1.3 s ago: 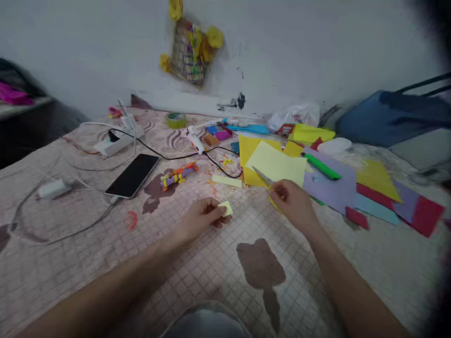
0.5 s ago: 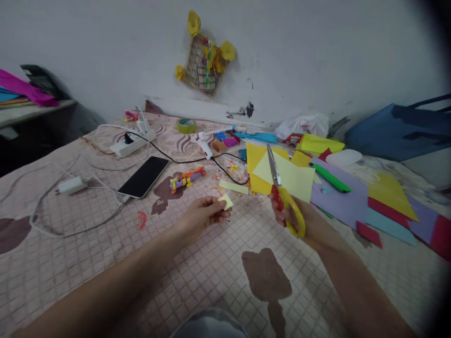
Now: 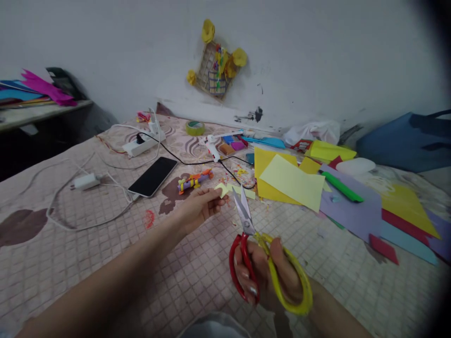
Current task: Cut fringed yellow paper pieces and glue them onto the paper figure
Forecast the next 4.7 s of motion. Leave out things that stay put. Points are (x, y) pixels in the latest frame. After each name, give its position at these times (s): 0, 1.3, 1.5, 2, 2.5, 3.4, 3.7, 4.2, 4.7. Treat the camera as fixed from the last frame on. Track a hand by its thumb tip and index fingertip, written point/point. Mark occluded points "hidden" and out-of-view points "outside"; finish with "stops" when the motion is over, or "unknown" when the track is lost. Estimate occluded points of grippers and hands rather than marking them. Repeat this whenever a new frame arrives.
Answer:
red and yellow handled scissors: (254, 242) (253, 241) (253, 242) (253, 242) (252, 241) (286, 207) stops
small pale yellow paper piece: (223, 190) (228, 197) (228, 196) (227, 196) (226, 197) (242, 221) (237, 211) (249, 220) (251, 228)
small pale yellow paper piece: hidden hidden hidden hidden hidden hidden (264, 205) (284, 198) (284, 198)
left hand: (221, 192)/(223, 195) (231, 201)/(225, 205) (231, 201)/(224, 204) (231, 201)/(225, 204) (231, 203)/(224, 206) (246, 224)/(243, 225) (240, 212)/(233, 213) (243, 225)/(247, 225) (252, 233)/(251, 235)
right hand: (275, 239)/(245, 265) (271, 232)/(241, 264) (270, 232)/(244, 263) (269, 234)/(245, 264) (267, 234)/(246, 268) (251, 226)/(251, 232) (270, 208)/(271, 216) (259, 217)/(255, 232) (254, 225)/(255, 234)

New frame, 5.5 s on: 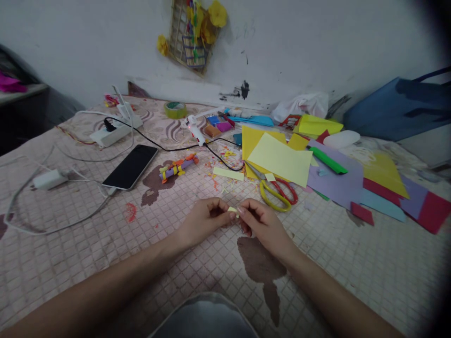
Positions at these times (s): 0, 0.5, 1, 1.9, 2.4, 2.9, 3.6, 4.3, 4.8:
small pale yellow paper piece: (233, 210) (231, 210) (232, 213) (234, 213) (225, 199) stops
small pale yellow paper piece: (270, 177) (270, 177) (270, 177) (270, 177) (270, 177) (235, 207) (236, 208) (236, 208) (236, 213)
left hand: (238, 214)/(231, 217) (238, 214)/(229, 220) (240, 220)/(230, 223) (233, 210)/(227, 219) (217, 201)/(222, 199) (233, 203)/(228, 209) (229, 210)/(231, 205) (236, 213)/(233, 213) (236, 213)/(231, 213)
right hand: (238, 208)/(240, 220) (236, 211)/(238, 219) (239, 206)/(240, 222) (241, 207)/(243, 216) (274, 179)/(270, 178) (241, 211)/(226, 204) (239, 205)/(243, 211) (237, 210)/(240, 215) (237, 208)/(238, 218)

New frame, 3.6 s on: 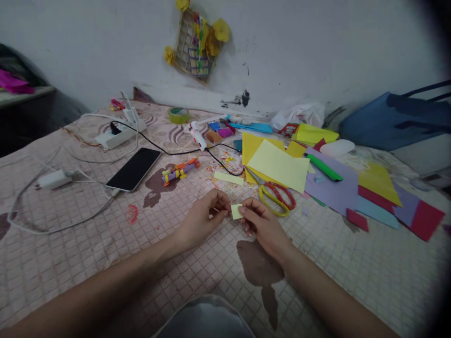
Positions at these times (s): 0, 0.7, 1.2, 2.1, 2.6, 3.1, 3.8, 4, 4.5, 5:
small pale yellow paper piece: (237, 211) (236, 211) (236, 216) (233, 211) (234, 213) (232, 214) (230, 220) (233, 218) (235, 214) (234, 213)
left hand: (230, 213)/(231, 208) (237, 216)/(233, 216) (236, 216)/(231, 216) (236, 215)/(230, 209) (237, 216)/(229, 220) (235, 218)/(227, 223) (240, 230)/(231, 231) (240, 223)/(233, 226) (236, 213)/(230, 220) (236, 218)/(229, 225)
right hand: (239, 208)/(243, 214) (237, 213)/(240, 218) (237, 212)/(238, 222) (235, 215)/(237, 223) (239, 212)/(239, 224) (235, 216)/(237, 226) (233, 219)/(237, 230) (235, 218)/(239, 227) (236, 213)/(237, 223) (235, 214)/(238, 222)

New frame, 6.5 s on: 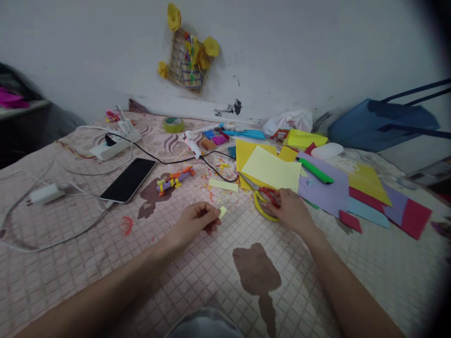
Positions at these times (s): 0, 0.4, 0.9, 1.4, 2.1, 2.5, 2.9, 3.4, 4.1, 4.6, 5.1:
red and yellow handled scissors: (262, 194) (271, 185) (257, 205) (265, 193) (256, 203) (252, 204) (262, 202) (259, 203) (259, 214) (239, 227) (240, 221)
small pale yellow paper piece: (222, 212) (221, 211) (230, 225) (241, 216) (237, 220) (232, 218) (233, 216) (234, 221) (230, 191) (215, 187) (214, 187)
left hand: (223, 210)/(217, 218) (221, 209)/(216, 217) (230, 222)/(223, 229) (229, 215)/(229, 229) (242, 223)/(234, 229) (239, 221)/(231, 227) (236, 219)/(229, 226) (236, 218)/(229, 225) (231, 188)/(227, 195) (217, 186)/(213, 190) (216, 186)/(212, 192)
right hand: (264, 203)/(273, 201) (272, 194)/(273, 194) (232, 220)/(237, 217) (245, 209)/(254, 209) (238, 215)/(242, 214) (235, 217)/(239, 213) (240, 211)/(243, 208) (240, 216)/(242, 211) (251, 218)/(241, 217) (233, 234)/(232, 243) (235, 233)/(232, 241)

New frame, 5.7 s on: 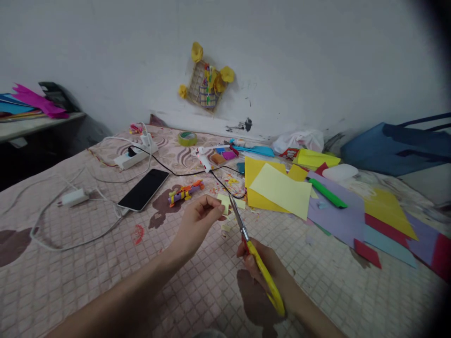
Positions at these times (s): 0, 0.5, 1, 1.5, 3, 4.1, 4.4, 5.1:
small pale yellow paper piece: (225, 207) (225, 208) (226, 209) (226, 209) (223, 209) (220, 209) (221, 212) (225, 216)
left hand: (226, 206)/(222, 210) (227, 208)/(223, 212) (226, 209)/(224, 214) (226, 209)/(224, 214) (224, 209)/(220, 213) (220, 209)/(217, 213) (221, 211)/(217, 215) (225, 217)/(224, 215)

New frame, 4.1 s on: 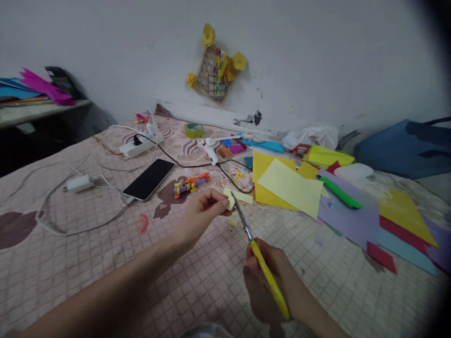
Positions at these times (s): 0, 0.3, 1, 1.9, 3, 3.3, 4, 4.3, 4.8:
left hand: (231, 202)/(226, 206) (231, 204)/(227, 208) (236, 210)/(234, 208) (232, 204)/(226, 208) stops
right hand: (244, 254)/(253, 266) (251, 246)/(252, 259) (254, 249)/(250, 261) (246, 252)/(247, 265) (244, 256)/(250, 268) (244, 255)/(248, 266) (250, 252)/(252, 265) (248, 257)/(253, 267) (248, 257)/(252, 268)

